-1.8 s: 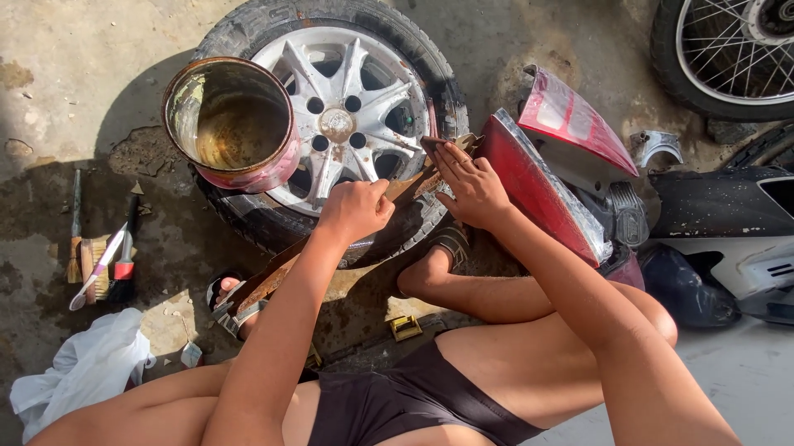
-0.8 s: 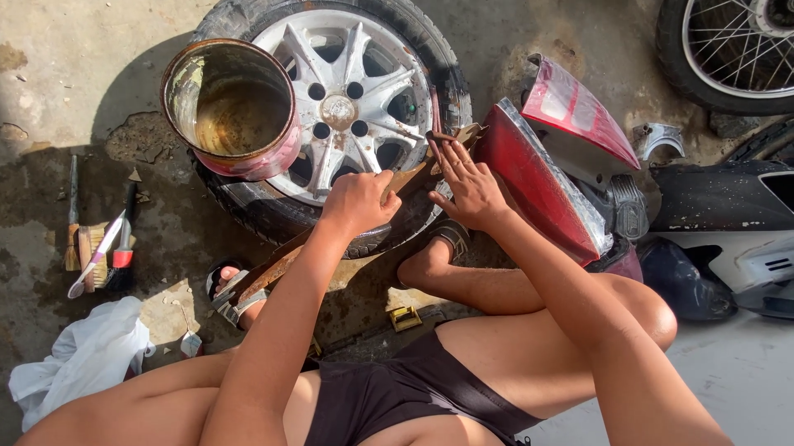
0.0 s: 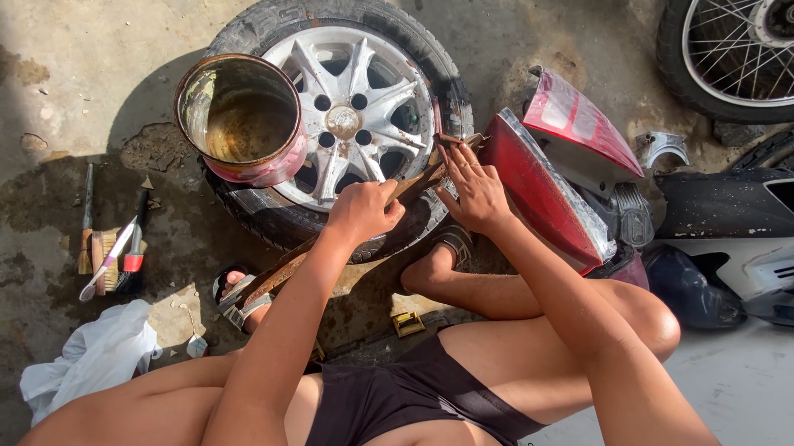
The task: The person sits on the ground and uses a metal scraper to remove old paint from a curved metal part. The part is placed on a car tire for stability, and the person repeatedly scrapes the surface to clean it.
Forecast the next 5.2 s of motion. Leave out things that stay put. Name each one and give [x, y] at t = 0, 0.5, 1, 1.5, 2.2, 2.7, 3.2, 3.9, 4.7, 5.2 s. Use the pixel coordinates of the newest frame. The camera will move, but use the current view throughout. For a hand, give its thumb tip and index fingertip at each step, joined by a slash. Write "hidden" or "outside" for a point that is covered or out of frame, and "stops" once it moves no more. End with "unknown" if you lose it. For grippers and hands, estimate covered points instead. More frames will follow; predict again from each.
small reddish-brown sandpaper piece: [448, 140] [443, 145] [444, 143] [430, 153] [414, 159] [420, 160] [411, 164] stops
right hand: [435, 191]/[445, 152] [432, 194]/[441, 155] [433, 189]/[444, 154] [443, 203]/[431, 157] [429, 224]/[413, 166] [429, 213]/[414, 169] [416, 222]/[408, 172] [412, 229]/[408, 170] [399, 226]/[411, 162] [396, 231]/[412, 159]

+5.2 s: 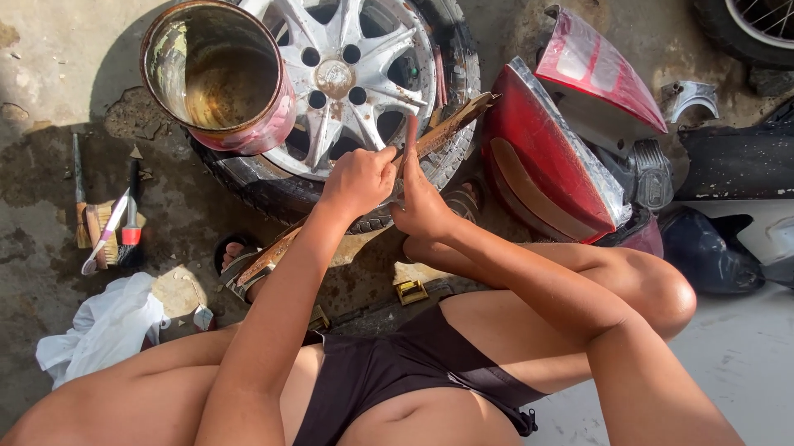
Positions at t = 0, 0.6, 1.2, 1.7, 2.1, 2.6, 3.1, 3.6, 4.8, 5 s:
small reddish-brown sandpaper piece: [412, 125] [408, 126] [413, 135] [411, 143] [419, 132] [409, 141] [408, 134] [406, 134] [418, 139] [421, 129]
right hand: [397, 200]/[412, 122] [397, 199]/[408, 129] [385, 213]/[410, 137] [410, 204]/[409, 154] [425, 194]/[417, 144] [411, 208]/[409, 147] [397, 206]/[407, 138] [401, 203]/[411, 133] [413, 208]/[414, 139] [418, 206]/[417, 135]

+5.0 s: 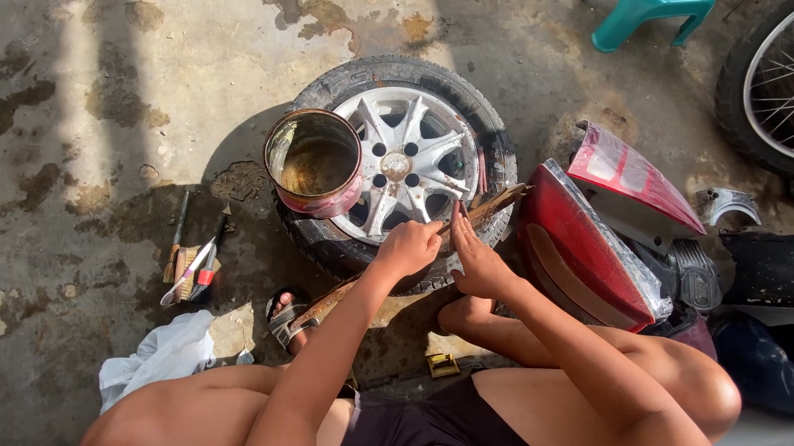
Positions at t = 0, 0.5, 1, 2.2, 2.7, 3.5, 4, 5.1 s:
long curved rusty metal part: [442, 230] [436, 242] [406, 261] [390, 292] [389, 287] stops
small reddish-brown sandpaper piece: [458, 209] [468, 209] [512, 188] [492, 217] [503, 214] [513, 215] [513, 212] [492, 207]
left hand: [431, 237]/[444, 228] [425, 248]/[436, 241] [433, 274]/[441, 251] [446, 283]/[451, 262] [443, 280]/[452, 261] [445, 280]/[457, 261] [449, 277]/[454, 258] [451, 265]/[444, 251]
right hand: [451, 274]/[455, 214] [480, 236]/[466, 217] [520, 206]/[500, 181] [503, 268]/[489, 219] [503, 271]/[502, 221] [501, 248]/[505, 219] [503, 263]/[505, 217] [495, 260]/[484, 213]

